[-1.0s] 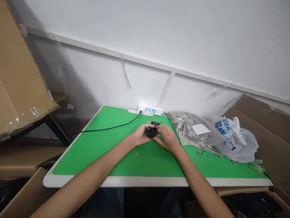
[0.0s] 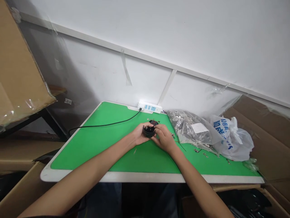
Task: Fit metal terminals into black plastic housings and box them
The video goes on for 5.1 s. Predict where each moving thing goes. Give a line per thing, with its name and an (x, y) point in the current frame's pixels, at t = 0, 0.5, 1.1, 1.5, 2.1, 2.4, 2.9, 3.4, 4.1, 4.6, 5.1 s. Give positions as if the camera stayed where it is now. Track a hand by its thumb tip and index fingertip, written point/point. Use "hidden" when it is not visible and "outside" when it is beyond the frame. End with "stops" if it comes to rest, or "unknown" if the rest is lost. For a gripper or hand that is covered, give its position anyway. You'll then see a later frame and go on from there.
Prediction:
left hand: (154, 127)/(155, 126) (153, 124)/(155, 124) (152, 117)/(157, 123) (155, 122)/(157, 124) (155, 125)/(158, 126) (156, 125)/(157, 125) (157, 126)/(157, 124) (154, 122)/(157, 125) (154, 123)/(157, 124) (155, 125)/(155, 123) (156, 125)/(155, 123)
right hand: (151, 136)/(151, 133) (151, 135)/(153, 130) (156, 124)/(156, 126) (165, 118)/(165, 121) (158, 123)/(159, 126) (157, 124)/(158, 127) stops

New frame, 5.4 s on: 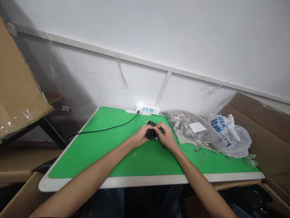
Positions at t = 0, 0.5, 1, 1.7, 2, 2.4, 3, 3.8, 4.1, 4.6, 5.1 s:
black plastic housing with wires: (151, 131) (149, 129) (150, 129) (151, 133) (150, 133) (151, 134) (154, 131) (150, 128) (149, 124) (149, 124) (144, 119)
left hand: (154, 128)/(153, 126) (152, 125)/(155, 125) (153, 126)/(156, 127) (155, 129)/(156, 130) (155, 130)/(156, 131) (156, 129)/(157, 129) (156, 140)/(155, 124) (157, 131)/(154, 124) (153, 122)/(153, 120) (154, 124)/(153, 121) (147, 118)/(148, 116)
right hand: (154, 127)/(155, 130) (154, 138)/(155, 132) (153, 139)/(155, 135) (153, 141)/(155, 138) (153, 142)/(155, 139) (154, 142)/(155, 138) (158, 129)/(155, 132) (152, 129)/(151, 134) (159, 124)/(155, 124) (163, 120)/(160, 118) (165, 124)/(163, 124)

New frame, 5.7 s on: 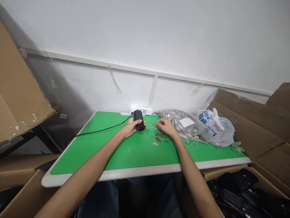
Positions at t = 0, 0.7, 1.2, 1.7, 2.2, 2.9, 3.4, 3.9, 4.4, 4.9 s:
black plastic housing with wires: (139, 121) (136, 120) (141, 126) (145, 136) (144, 138) (141, 137) (139, 139) (140, 140) (145, 131) (148, 125)
small metal terminal: hidden (157, 134) (154, 123) (146, 123) (145, 125) hidden hidden hidden hidden hidden
left hand: (143, 121)/(141, 119) (140, 113)/(137, 116) (143, 119)/(143, 119) (146, 121)/(147, 126) (147, 124)/(147, 126) (145, 125)/(144, 127) (146, 126)/(145, 129) (145, 126)/(146, 129) (142, 119)/(144, 118) (141, 120)/(145, 122)
right hand: (157, 124)/(156, 125) (157, 137)/(156, 133) (154, 124)/(155, 123) (148, 124)/(146, 124) (147, 126)/(146, 126) (147, 131)/(144, 128) (147, 130)/(143, 130) (147, 130)/(142, 131) (152, 124)/(148, 121) (147, 129)/(149, 120)

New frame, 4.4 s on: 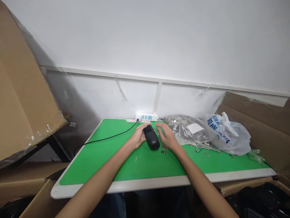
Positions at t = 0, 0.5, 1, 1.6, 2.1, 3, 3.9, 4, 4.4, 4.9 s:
black plastic housing with wires: (151, 137) (154, 132) (153, 136) (153, 136) (153, 136) (154, 131) (158, 128) (158, 128) (158, 130) (160, 137)
left hand: (148, 126)/(151, 124) (147, 126)/(151, 128) (153, 130)/(153, 134) (152, 131)/(152, 135) (153, 130)/(153, 136) (151, 128)/(153, 130) (155, 127)/(156, 132) (154, 127)/(155, 130) (157, 130)/(155, 130) (157, 139)/(163, 130)
right hand: (158, 130)/(155, 127) (154, 136)/(155, 126) (150, 138)/(149, 134) (150, 138)/(148, 134) (150, 139)/(148, 136) (153, 135)/(153, 129) (169, 121)/(162, 120) (170, 120)/(162, 119) (167, 120)/(161, 122) (162, 128)/(158, 129)

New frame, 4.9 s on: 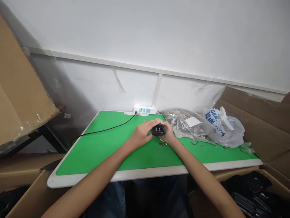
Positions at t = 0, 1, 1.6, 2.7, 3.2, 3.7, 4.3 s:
right hand: (161, 121)/(156, 122) (161, 119)/(159, 121) (161, 119)/(158, 122) outside outside outside outside/(118, 217)

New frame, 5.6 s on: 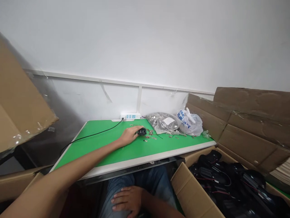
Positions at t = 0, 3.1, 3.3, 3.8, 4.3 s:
black plastic housing with wires: hidden hidden (237, 184) (220, 176) (213, 154)
left hand: (137, 133)/(144, 127) (152, 142)/(149, 128) (154, 134)/(152, 127) (151, 133)/(151, 134) (149, 128)/(150, 129)
right hand: outside/(115, 210) outside/(197, 208) (225, 184)/(227, 171) (213, 179)/(213, 175) (207, 158)/(209, 153)

